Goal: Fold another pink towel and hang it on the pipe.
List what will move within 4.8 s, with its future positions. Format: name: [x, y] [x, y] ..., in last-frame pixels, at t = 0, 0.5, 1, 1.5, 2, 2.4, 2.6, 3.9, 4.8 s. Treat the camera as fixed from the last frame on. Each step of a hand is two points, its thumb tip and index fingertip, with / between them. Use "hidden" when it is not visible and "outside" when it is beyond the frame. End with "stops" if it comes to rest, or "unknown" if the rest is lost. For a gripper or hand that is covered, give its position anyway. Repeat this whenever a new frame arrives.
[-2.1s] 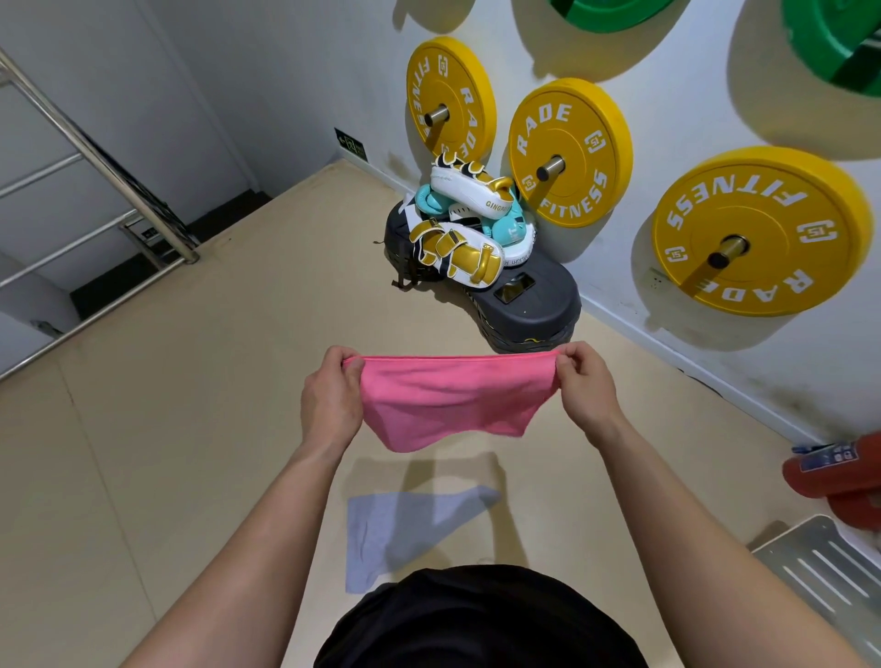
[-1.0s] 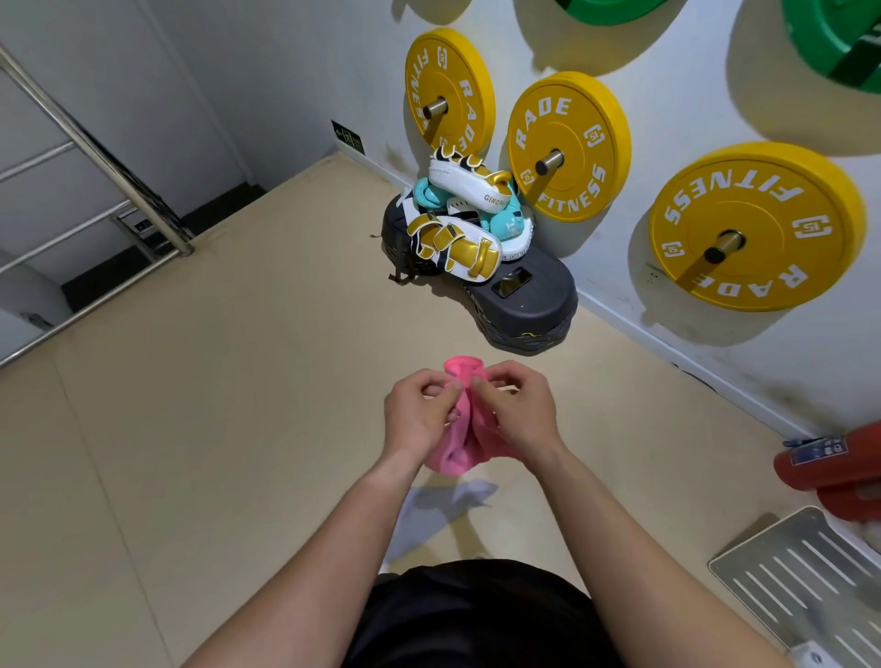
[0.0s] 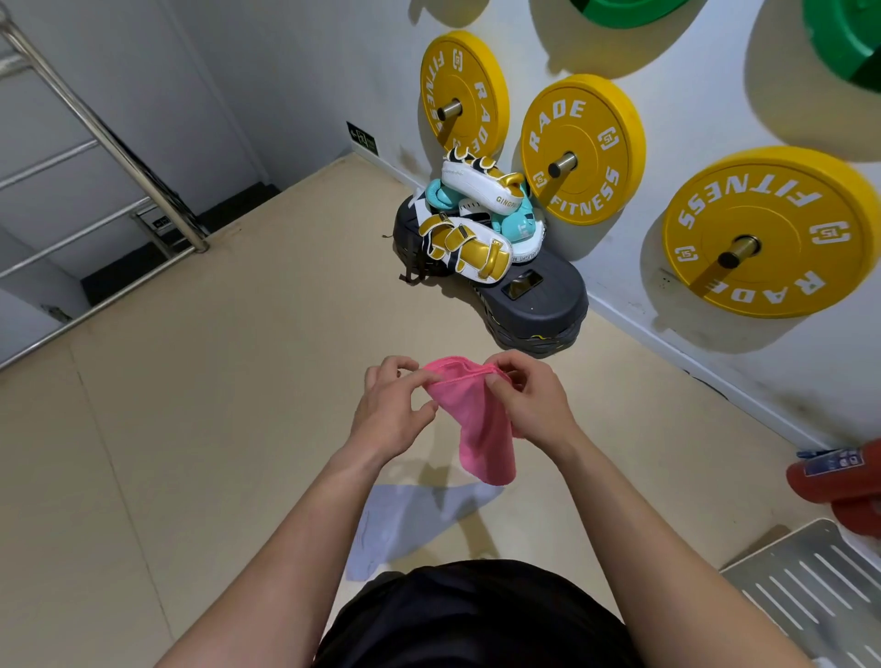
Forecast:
pink towel: [476, 410] [453, 395] [447, 407] [474, 364] [483, 342] [473, 357] [483, 372] [486, 360] [479, 369]
left hand: [432, 403]/[443, 379] [429, 375]/[422, 366] [456, 369]/[449, 330] [462, 392]/[454, 386] [380, 362]/[390, 362] [363, 326]/[353, 335] [400, 331]/[394, 341] [412, 403]/[412, 398] [492, 359]/[488, 345]
right hand: [492, 376]/[484, 377] [512, 381]/[507, 380] [458, 386]/[455, 350] [446, 286]/[447, 292] [578, 265]/[582, 277] [587, 318]/[586, 330] [583, 324]/[577, 331] [569, 283]/[570, 291] [488, 348]/[483, 316]

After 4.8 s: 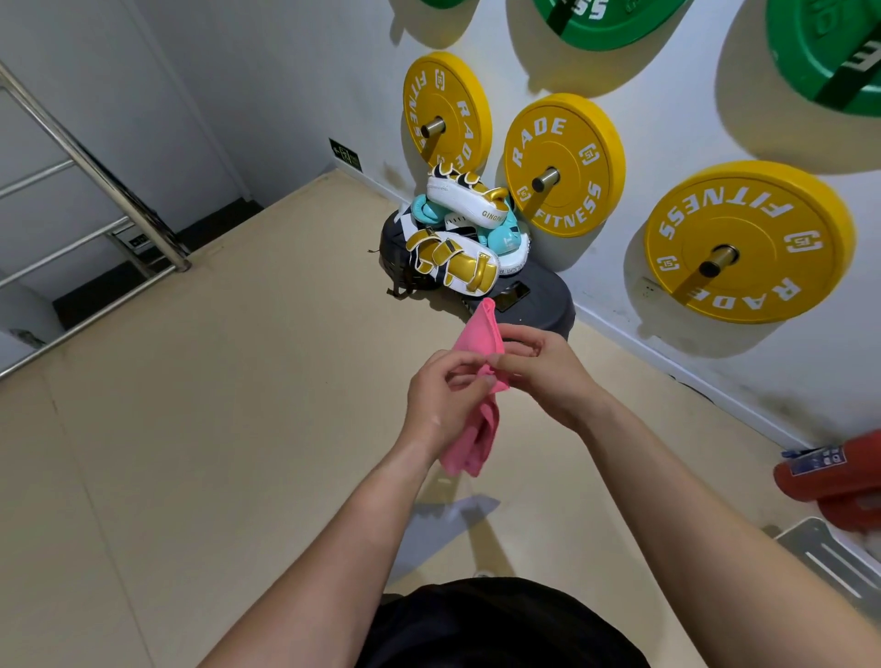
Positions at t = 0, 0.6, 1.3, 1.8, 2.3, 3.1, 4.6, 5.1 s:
pink towel: [480, 388] [487, 411] [445, 385] [455, 413] [483, 445] [477, 421] [491, 360] [461, 368]
left hand: [493, 378]/[489, 364] [464, 370]/[465, 369] [379, 333]/[380, 335] [388, 355]/[388, 359] [484, 410]/[483, 409] [445, 401]/[435, 335] [466, 427]/[461, 418] [370, 375]/[375, 374]
right hand: [489, 367]/[482, 335] [488, 382]/[503, 336] [539, 417]/[529, 415] [521, 378]/[533, 400] [487, 418]/[482, 428] [486, 396]/[476, 396] [496, 259]/[489, 262] [541, 304]/[544, 317]

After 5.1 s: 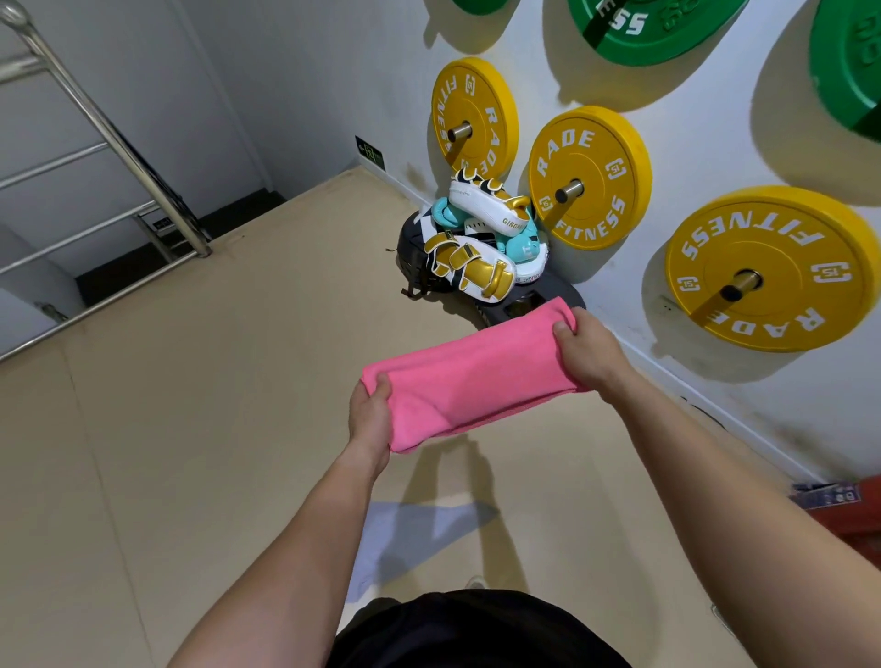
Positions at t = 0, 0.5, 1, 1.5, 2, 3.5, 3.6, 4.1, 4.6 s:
pink towel: [475, 377] [486, 390] [488, 400] [524, 410] [530, 442] outside outside outside hidden
left hand: [383, 377]/[388, 376] [425, 391]/[412, 394] [398, 383]/[398, 391] [517, 378]/[521, 386] [535, 422]/[531, 406] outside outside outside unknown
right hand: [560, 320]/[562, 332] [569, 327]/[575, 337] [581, 365]/[589, 383] [529, 382]/[536, 392] [551, 430]/[545, 415] outside outside outside unknown

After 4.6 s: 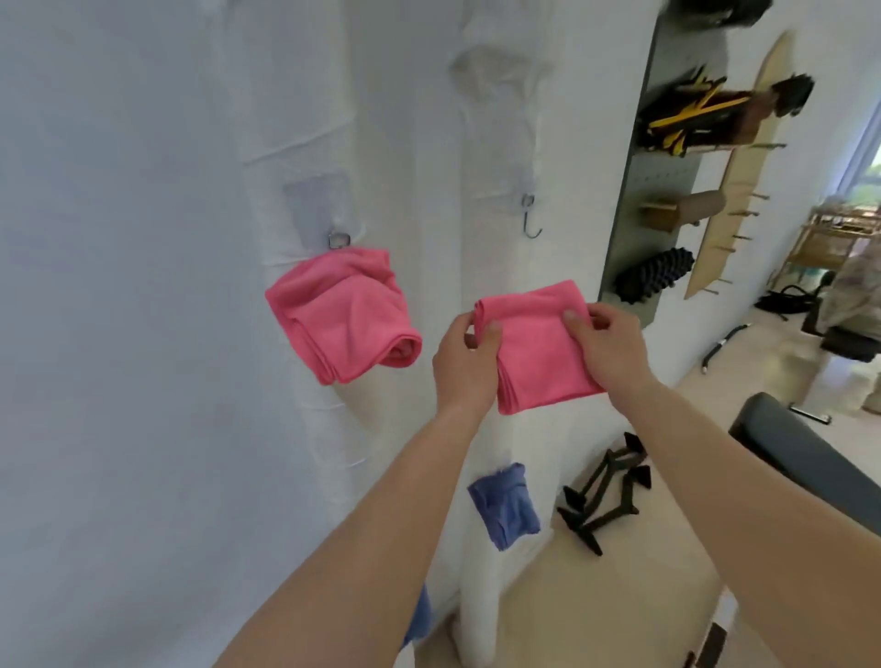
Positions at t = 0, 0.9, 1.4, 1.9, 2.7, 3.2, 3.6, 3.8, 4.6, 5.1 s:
pink towel: [538, 347] [528, 248] [540, 237] [534, 246] [534, 243] [534, 242] [540, 245] [540, 245] [544, 243] [551, 238]
left hand: [493, 321]/[488, 319] [495, 246]/[488, 254] [529, 228]/[515, 208] [535, 247]/[522, 223] [520, 250]/[523, 220] [531, 240]/[525, 225] [531, 238]/[526, 216] [530, 232]/[523, 220] [533, 232]/[529, 225] [560, 234]/[543, 214]
right hand: [568, 309]/[568, 308] [561, 239]/[563, 218] [550, 222]/[545, 189] [542, 257]/[535, 243] [545, 257]/[539, 212] [546, 255]/[531, 224] [573, 237]/[553, 214] [566, 235]/[545, 213] [568, 221]/[549, 205] [578, 232]/[574, 206]

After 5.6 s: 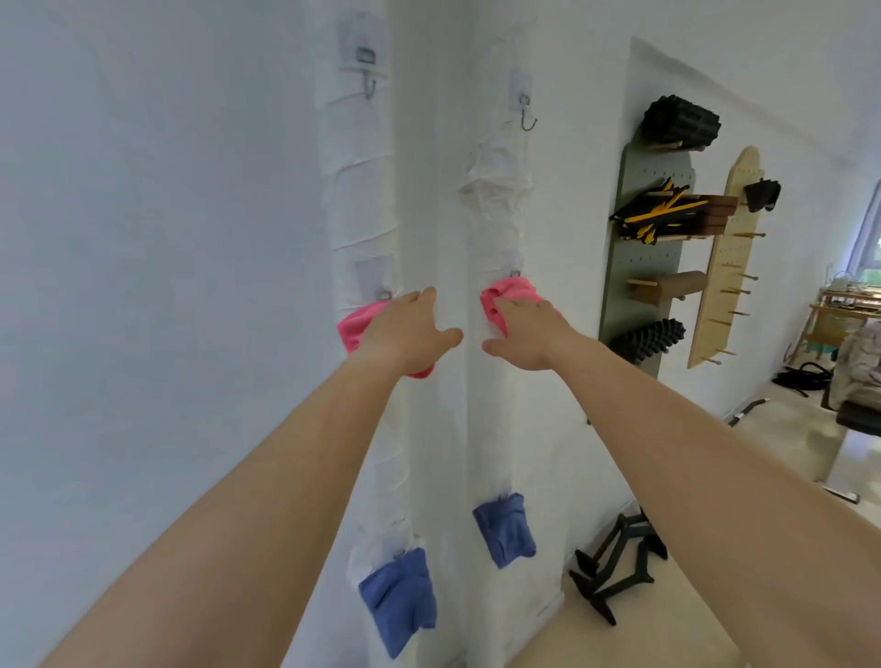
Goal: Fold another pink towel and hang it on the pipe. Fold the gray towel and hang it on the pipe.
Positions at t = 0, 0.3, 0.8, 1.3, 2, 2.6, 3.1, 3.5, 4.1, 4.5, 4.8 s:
left hand: [458, 333]/[435, 303] [274, 474]/[255, 399] outside unknown
right hand: [481, 348]/[501, 318] [344, 506]/[375, 427] outside unknown

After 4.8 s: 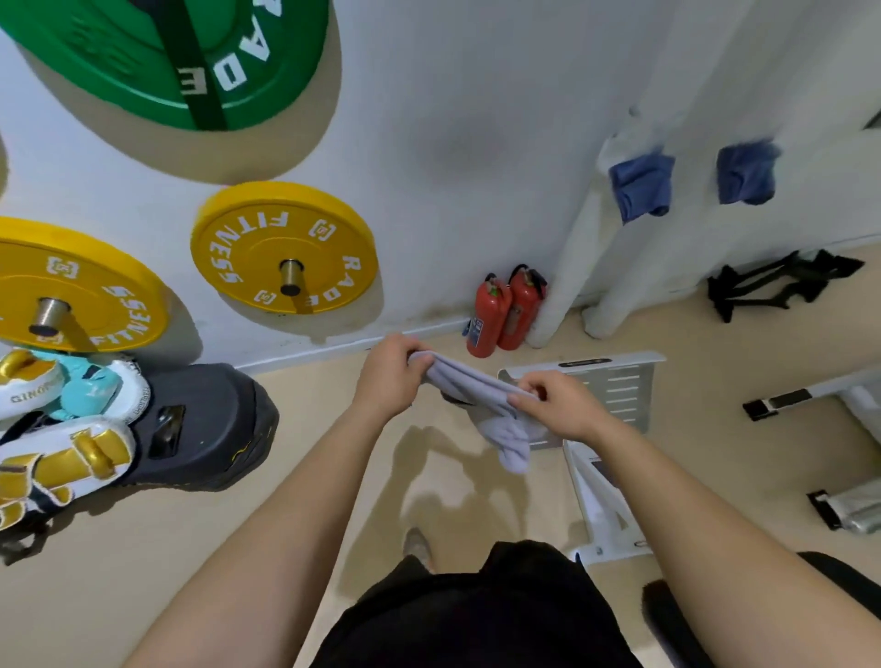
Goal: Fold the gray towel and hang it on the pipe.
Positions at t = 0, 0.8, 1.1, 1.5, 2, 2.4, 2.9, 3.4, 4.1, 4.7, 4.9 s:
gray towel: [486, 406] [547, 311] [536, 312] [518, 281] [532, 286] [516, 296] [523, 294] [516, 312] [525, 317] [520, 315] [519, 310]
left hand: [426, 355]/[430, 365] [508, 279]/[521, 271] [521, 271]/[516, 270] [483, 240]/[488, 242] [513, 246]/[515, 248] [474, 236]/[480, 237] [451, 239]/[452, 226] [500, 273]/[495, 273] [501, 288]/[501, 280] [507, 280]/[517, 272] [506, 269]/[521, 265]
right hand: [510, 399]/[532, 411] [538, 280]/[529, 251] [533, 268]/[531, 272] [526, 246]/[512, 238] [524, 240]/[521, 220] [546, 286]/[553, 297] [562, 266]/[576, 283] [528, 287]/[516, 280] [515, 284]/[515, 280] [517, 275]/[518, 278] [519, 271]/[515, 262]

